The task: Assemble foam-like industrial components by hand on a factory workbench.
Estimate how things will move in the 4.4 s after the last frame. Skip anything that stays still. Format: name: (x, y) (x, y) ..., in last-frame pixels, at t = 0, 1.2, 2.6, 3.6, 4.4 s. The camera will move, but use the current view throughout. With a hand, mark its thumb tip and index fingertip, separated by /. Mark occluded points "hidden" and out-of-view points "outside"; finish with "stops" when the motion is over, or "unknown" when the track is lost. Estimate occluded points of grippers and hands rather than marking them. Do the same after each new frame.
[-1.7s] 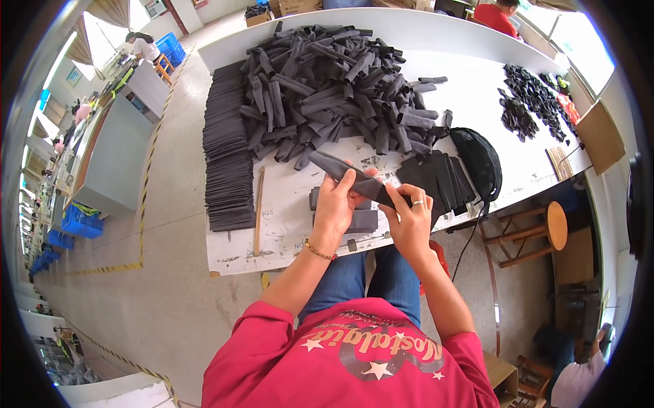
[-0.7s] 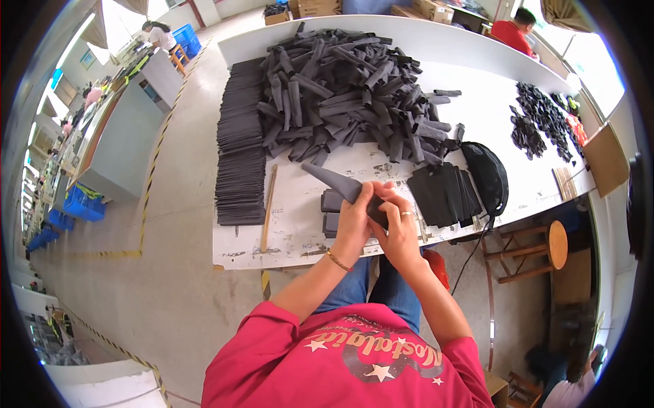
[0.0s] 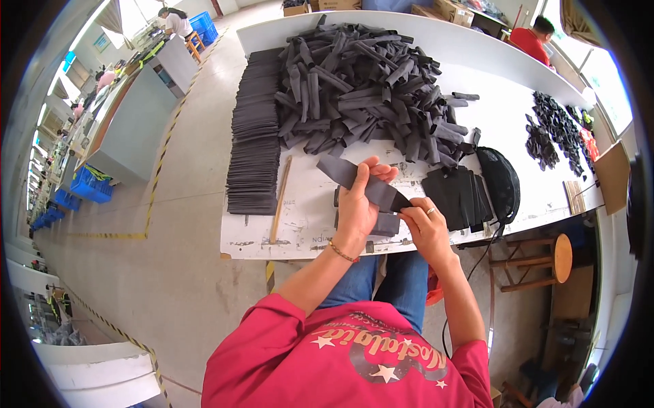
grey fabric sleeve: (362, 184) (358, 186) (373, 222) stops
grey fabric sleeve: hidden hidden hidden (329, 98) (359, 168)
black flat insert strip: hidden hidden hidden (420, 211) (423, 226)
left hand: (362, 165)/(376, 160) (369, 174)/(385, 168) (294, 126)/(292, 123) (334, 100)/(329, 100) (354, 157)/(357, 159)
right hand: (402, 219)/(407, 212) (392, 209)/(396, 204) (414, 207)/(420, 201) (412, 235)/(426, 222) (446, 209)/(448, 203)

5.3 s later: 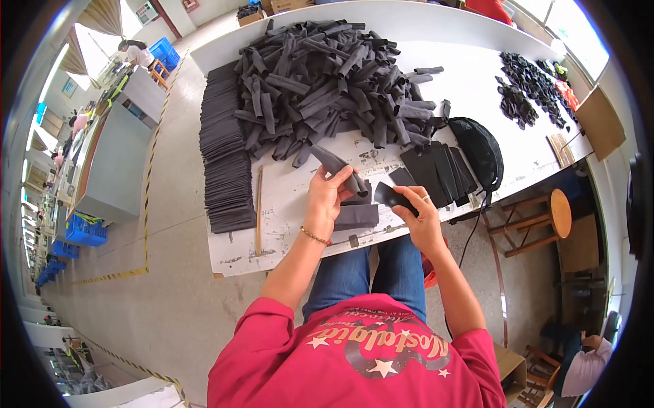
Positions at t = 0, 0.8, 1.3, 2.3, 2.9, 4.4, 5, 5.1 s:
grey fabric sleeve: (339, 169) (335, 174) (334, 171) (321, 176) (317, 181) (324, 186) (325, 185) (330, 186)
black flat insert strip: (398, 200) (398, 201) (386, 192) (365, 193) (358, 196) hidden hidden hidden
left hand: (349, 167)/(343, 164) (346, 172)/(343, 165) (339, 164)/(344, 163) (356, 174)/(360, 162) (346, 173)/(361, 167) (332, 173)/(347, 167) (324, 170)/(343, 157) (323, 172)/(341, 160)
right hand: (396, 210)/(397, 189) (397, 210)/(398, 189) (393, 203)/(390, 187) (368, 205)/(372, 176) (366, 208)/(368, 196) (363, 200)/(363, 196) (368, 188)/(371, 185) (362, 189)/(363, 189)

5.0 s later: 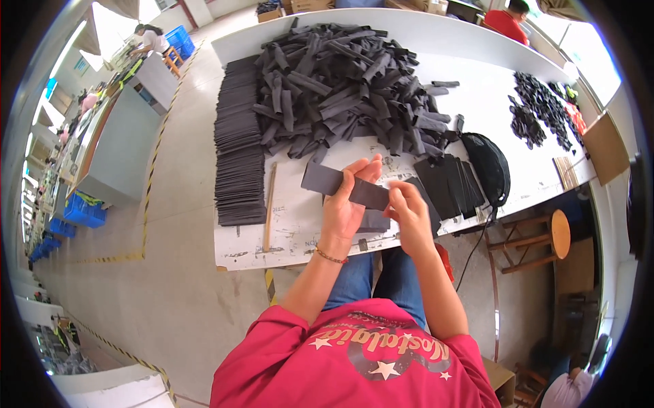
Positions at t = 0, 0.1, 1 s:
grey fabric sleeve: (345, 187) (351, 187) (350, 213)
left hand: (348, 171)/(366, 160) (347, 173)/(364, 163) (315, 187)/(318, 180)
right hand: (387, 193)/(389, 191) (381, 194)/(381, 193) (379, 208)/(376, 208)

